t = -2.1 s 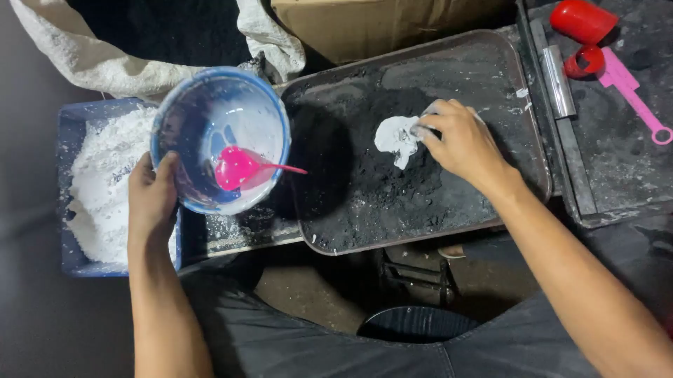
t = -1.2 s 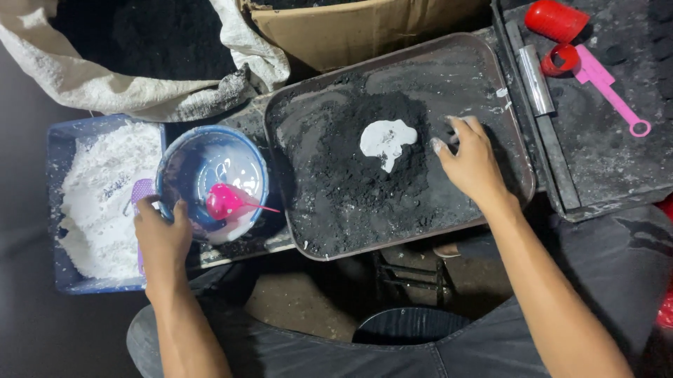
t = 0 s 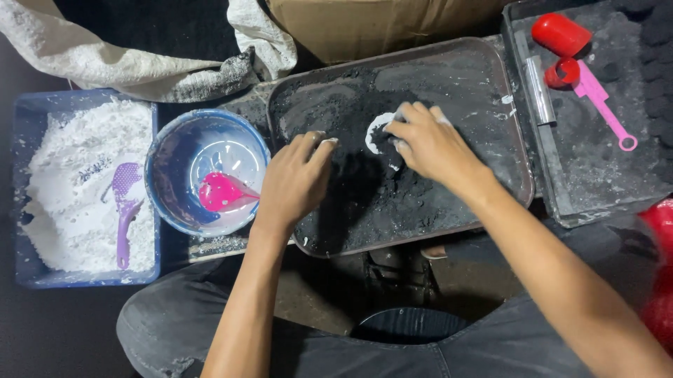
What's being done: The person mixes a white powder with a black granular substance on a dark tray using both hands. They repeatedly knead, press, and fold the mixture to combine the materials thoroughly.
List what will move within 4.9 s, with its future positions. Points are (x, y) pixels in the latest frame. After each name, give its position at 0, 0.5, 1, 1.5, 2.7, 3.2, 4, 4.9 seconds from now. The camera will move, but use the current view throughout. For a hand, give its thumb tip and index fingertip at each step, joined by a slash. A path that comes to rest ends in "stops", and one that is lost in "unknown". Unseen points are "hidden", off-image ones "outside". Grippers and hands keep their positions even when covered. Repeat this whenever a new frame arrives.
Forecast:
pile of black powder mixture: (389, 161) (387, 158) (387, 158) (384, 156) (394, 153) (408, 152) (412, 152) (403, 147)
left hand: (325, 157)/(333, 146) (336, 162)/(343, 154) (337, 162)/(344, 152) (338, 160)/(343, 153) (391, 195)/(365, 133) (411, 186)/(411, 144) (410, 119)/(392, 106) (408, 140)/(398, 122)
right hand: (401, 147)/(393, 137) (411, 107)/(415, 91) (389, 142)/(386, 116) (406, 117)/(411, 92) (410, 188)/(420, 138) (427, 171)/(439, 137) (437, 164)/(447, 140) (433, 164)/(443, 140)

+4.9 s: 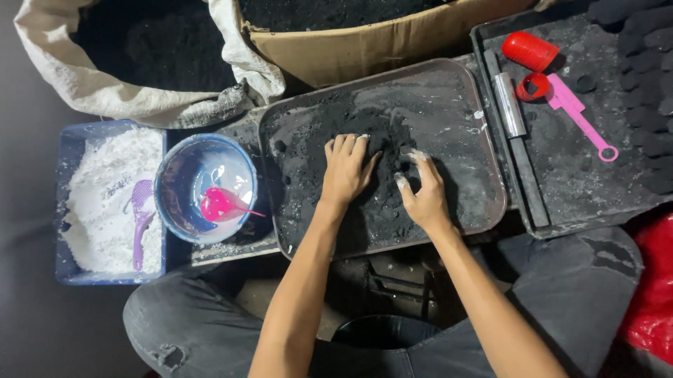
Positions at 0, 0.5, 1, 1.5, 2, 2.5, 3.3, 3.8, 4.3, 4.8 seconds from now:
pile of black powder mixture: (373, 163) (366, 161) (359, 158) (351, 159) (350, 156) (359, 157) (357, 157) (353, 148) (356, 153) (356, 154)
left hand: (378, 157)/(368, 140) (377, 149)/(368, 142) (342, 154)/(328, 129) (358, 152)/(338, 127) (356, 153)/(339, 128) (344, 151)/(346, 138) (348, 159)/(341, 133) (349, 158)/(337, 130) (337, 149)/(332, 130) (338, 150)/(334, 134)
right hand: (400, 177)/(406, 156) (369, 180)/(371, 144) (370, 176)/(380, 136) (360, 164)/(350, 129) (359, 154)/(355, 142) (381, 154)/(376, 142) (357, 132)/(361, 108) (341, 113)/(338, 109) (360, 98)/(359, 89) (364, 133)/(357, 122)

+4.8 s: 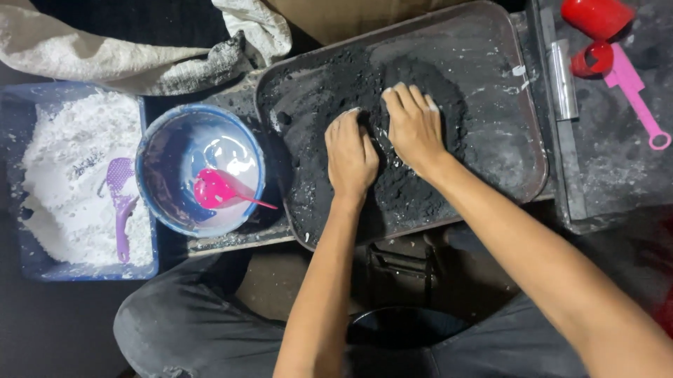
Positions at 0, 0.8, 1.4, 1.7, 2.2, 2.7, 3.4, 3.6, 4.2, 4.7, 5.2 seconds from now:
pile of black powder mixture: (384, 136) (395, 139) (403, 131) (396, 142) (390, 138) (396, 140) stops
left hand: (364, 132)/(359, 111) (389, 144)/(385, 123) (397, 122)/(386, 122) (394, 158)/(382, 124) (375, 142)/(376, 133) (388, 172)/(394, 148) (396, 135)/(383, 145) (395, 148)/(381, 150) (370, 165)/(375, 148) (384, 136)/(375, 140) (365, 176)/(362, 150)
right hand: (394, 110)/(387, 97) (399, 106)/(397, 84) (406, 156)/(412, 124) (404, 149)/(404, 126) (399, 152)/(403, 141) (401, 147)/(406, 132) (403, 144)/(409, 131) (402, 146)/(408, 133) (402, 141)/(408, 140) stops

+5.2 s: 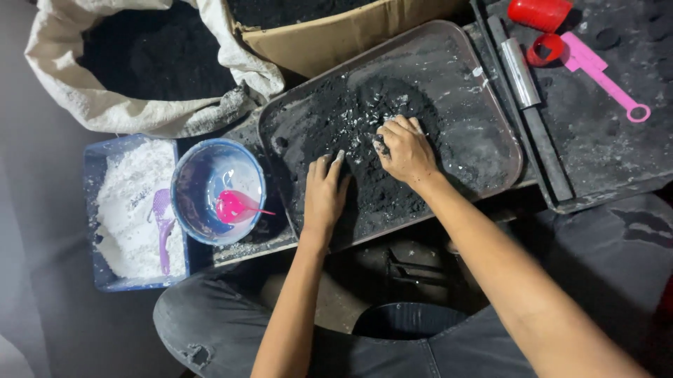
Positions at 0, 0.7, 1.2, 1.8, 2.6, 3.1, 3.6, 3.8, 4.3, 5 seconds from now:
pile of black powder mixture: (370, 143) (368, 143) (375, 139) (373, 139) (377, 139) (375, 136) (360, 143) (357, 143) (350, 144) (349, 143)
left hand: (349, 178)/(342, 156) (348, 143)/(337, 135) (375, 153)/(364, 117) (365, 150)/(357, 140) (376, 166)/(365, 116) (362, 158)/(363, 127) (355, 204)/(349, 152) (362, 201)/(364, 157) (349, 214)/(357, 183) (338, 209)/(354, 186)
right hand: (377, 144)/(380, 139) (376, 144)/(381, 140) (381, 143)/(382, 136) (381, 142)/(381, 135) (387, 134)/(386, 129) (383, 147)/(384, 124) (379, 131)/(379, 98) (358, 139)/(362, 97) (363, 142)/(350, 120) (366, 139)/(358, 129)

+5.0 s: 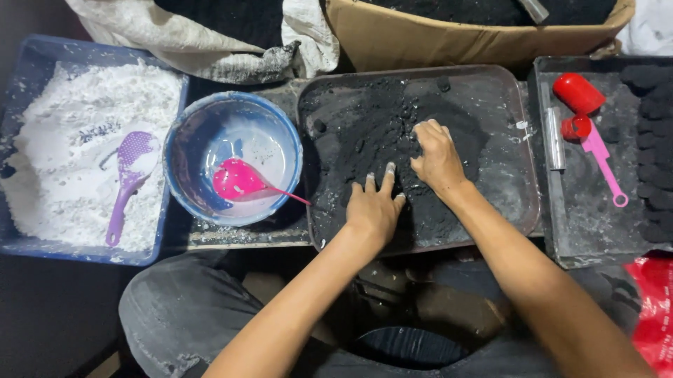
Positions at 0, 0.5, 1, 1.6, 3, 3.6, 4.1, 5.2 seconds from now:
right hand: (416, 154)/(415, 141) (425, 173)/(425, 140) (430, 159)/(428, 138) (429, 176)/(426, 136) (454, 180)/(452, 163) (440, 154)/(442, 158) (437, 194)/(446, 176) (431, 164)/(435, 163)

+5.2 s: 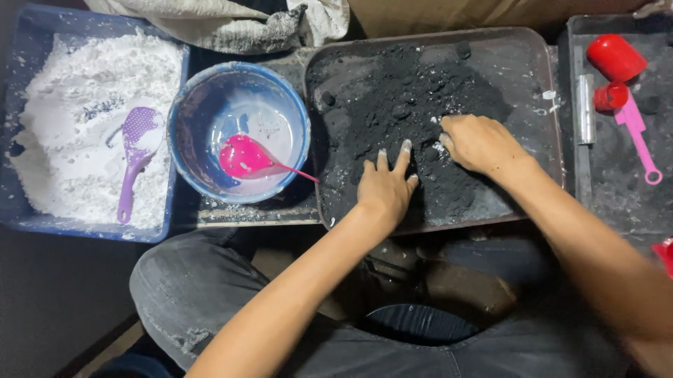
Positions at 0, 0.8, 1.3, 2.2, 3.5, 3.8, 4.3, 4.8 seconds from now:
left hand: (394, 197)/(412, 180) (395, 197)/(413, 179) (396, 197)/(414, 180) (398, 197)/(414, 181) (399, 194)/(415, 177) (400, 193)/(416, 178) (403, 151)/(412, 143) (411, 142)/(411, 140)
right hand: (447, 138)/(451, 138) (443, 160)/(445, 151) (445, 163)/(442, 147) (419, 122)/(422, 122) (416, 155)/(432, 98) (426, 138)/(427, 125) (431, 113)/(441, 127) (436, 110)/(445, 123)

